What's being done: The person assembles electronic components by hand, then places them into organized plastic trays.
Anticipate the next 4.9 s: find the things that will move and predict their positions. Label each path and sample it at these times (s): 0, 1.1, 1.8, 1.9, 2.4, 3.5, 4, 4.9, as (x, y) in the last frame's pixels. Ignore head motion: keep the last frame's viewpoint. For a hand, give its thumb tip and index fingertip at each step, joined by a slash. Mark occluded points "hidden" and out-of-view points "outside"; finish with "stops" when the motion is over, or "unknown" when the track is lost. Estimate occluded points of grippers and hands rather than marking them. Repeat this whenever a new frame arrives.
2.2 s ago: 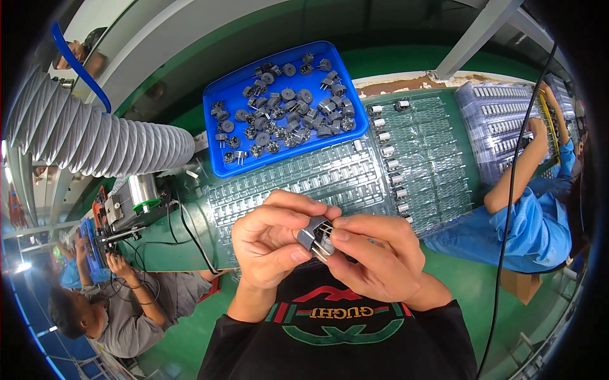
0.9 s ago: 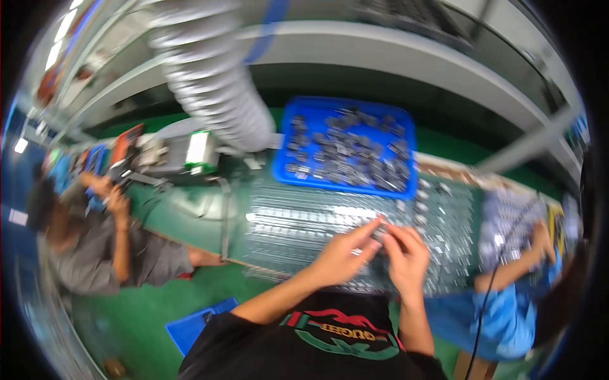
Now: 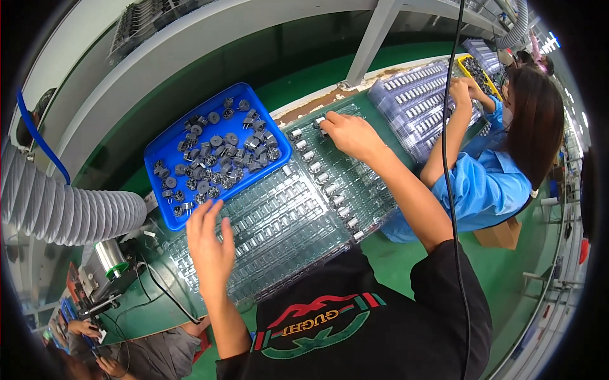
grey round pronged component: hidden hidden (185, 204) (189, 202) (208, 208) (219, 212) (236, 218) (260, 239)
small silver capacitor: hidden hidden hidden hidden hidden (297, 225) (287, 219) (278, 251)
left hand: (224, 221)/(218, 204) (204, 200)/(198, 190) (192, 203)/(182, 194) (198, 201)/(189, 192) (221, 203)/(213, 192) (221, 217)/(211, 197) (231, 226)/(229, 202) (242, 254)/(251, 216)
right hand: (332, 132)/(330, 128) (304, 163)/(305, 157) (282, 181)/(285, 176) (282, 182)/(284, 176) (287, 179)/(283, 178) (294, 213)/(284, 222) (289, 218)/(279, 208) (277, 266)/(277, 237)

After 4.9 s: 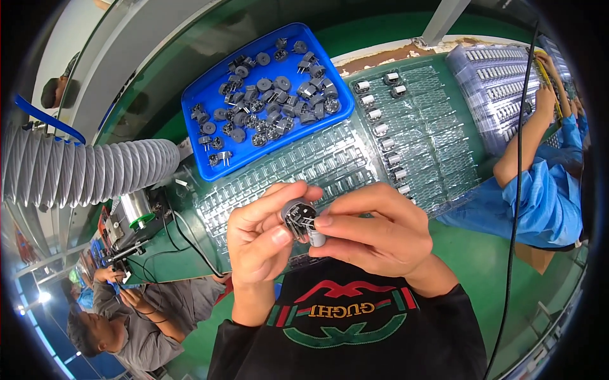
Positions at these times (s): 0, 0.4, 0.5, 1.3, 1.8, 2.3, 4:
grey round pronged component: (298, 216) (303, 224) (304, 225) (306, 198) (335, 171) (345, 176) (403, 103)
small silver capacitor: (317, 236) (315, 236) (316, 235) (321, 205) (343, 180) hidden hidden
empty clear plastic tray: (290, 182) (290, 182) (290, 182) (290, 182) (290, 182) (290, 182) (286, 201)
left hand: (272, 233)/(291, 184) (290, 246)/(303, 192) (293, 246)/(306, 193) (308, 214)/(307, 181) (335, 192)/(330, 155) (349, 185)/(337, 141) (351, 224)/(352, 197)
right hand: (313, 252)/(319, 220) (322, 246)/(323, 219) (323, 245)/(325, 219) (318, 221)/(322, 195) (344, 191)/(342, 168) (358, 193)/(350, 177) (407, 106)/(404, 92)

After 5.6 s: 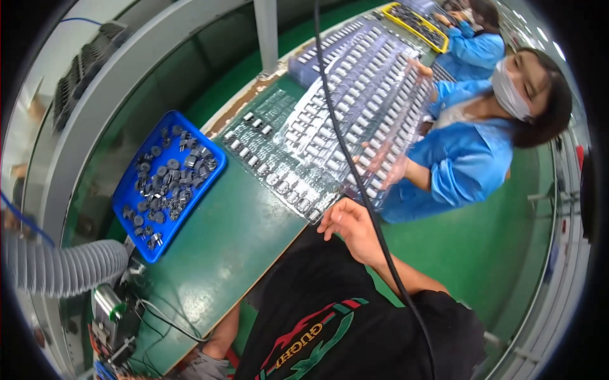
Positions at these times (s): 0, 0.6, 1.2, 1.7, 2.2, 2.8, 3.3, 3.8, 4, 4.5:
clear tray full of silver capacitors: (360, 109) (360, 109) (347, 168) (316, 191) (229, 268) (230, 280) (228, 264) (222, 253) (227, 251) (221, 254)
right hand: (328, 219)/(326, 223) (414, 152)/(426, 141) (419, 128)/(406, 126) (410, 147)/(404, 126) (296, 273)/(286, 234) (297, 283)/(283, 272) (291, 278)/(280, 274) (276, 270)/(272, 275) (274, 271)/(281, 283) (312, 186)/(311, 175)

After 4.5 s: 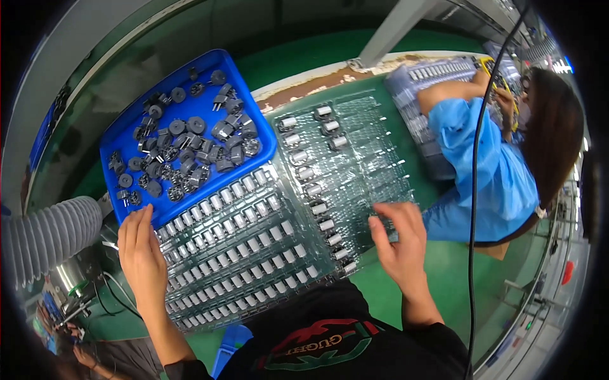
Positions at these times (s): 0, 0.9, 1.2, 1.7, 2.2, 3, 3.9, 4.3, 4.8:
clear tray full of silver capacitors: (233, 252) (233, 252) (233, 252) (233, 252) (233, 252) (233, 252) (233, 252) (223, 255) (246, 273)
left hand: (148, 234)/(146, 210) (150, 242)/(149, 223) (150, 226)/(145, 213) (162, 113)/(159, 103) (155, 159)/(149, 144) (137, 167)/(144, 151) (128, 273)/(118, 257) (132, 275)/(121, 255) (163, 312)/(143, 295)
right hand: (367, 228)/(371, 216) (372, 174)/(374, 165) (330, 220)/(335, 194) (255, 280)/(250, 251) (255, 278)/(249, 253) (257, 274)/(250, 248) (297, 316)/(286, 311) (283, 296)/(271, 304) (308, 318)/(300, 315)

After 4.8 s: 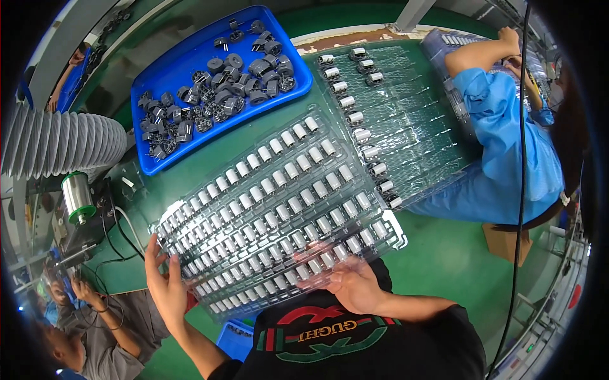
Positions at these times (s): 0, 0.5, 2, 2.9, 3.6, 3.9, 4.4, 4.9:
clear tray full of silver capacitors: (271, 218) (284, 228) (277, 258) (261, 275) (275, 254) (271, 244) (263, 216) (246, 213)
left hand: (170, 257)/(153, 236) (193, 291)/(174, 277) (192, 315)/(213, 289) (255, 347)/(252, 307) (278, 338)/(275, 288) (216, 297)/(218, 283) (240, 290)/(254, 283) (226, 286)/(250, 281)
right hand: (332, 278)/(325, 272) (361, 257)/(337, 230) (358, 230)/(324, 218) (308, 217)/(296, 202) (414, 224)/(359, 223) (412, 181)/(361, 193) (363, 127)/(365, 105) (333, 112)/(331, 105)

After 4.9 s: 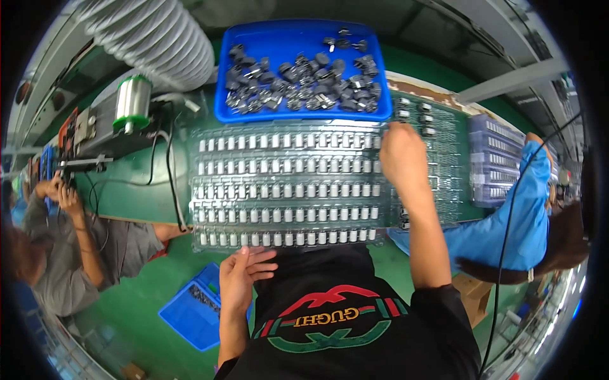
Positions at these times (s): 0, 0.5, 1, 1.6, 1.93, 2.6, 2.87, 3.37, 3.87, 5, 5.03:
grey round pronged component: hidden hidden hidden (263, 97) (257, 96) (344, 203) (343, 211) (343, 219) (346, 217) (386, 195) (392, 190)
small silver capacitor: hidden (338, 132) (338, 132) (349, 140) (356, 144) (363, 217) (359, 223) (362, 225) (358, 222) (390, 201) (397, 196)
left hand: (244, 246)/(262, 249) (250, 236)/(265, 246) (239, 238)/(247, 250) (271, 103)/(261, 87) (272, 102)/(254, 82) (342, 225)/(343, 182) (338, 234)/(338, 190) (336, 245)/(337, 198) (341, 245)/(343, 202) (369, 208)/(375, 184) (372, 207)/(378, 180)
right hand: (392, 141)/(392, 135) (393, 138)/(393, 127) (378, 139)/(375, 114) (340, 137)/(346, 135) (352, 151)/(355, 142) (351, 226)/(372, 201) (354, 228)/(369, 212) (361, 228)/(371, 213) (365, 230)/(370, 211) (386, 208)/(394, 197) (393, 203)/(400, 193)

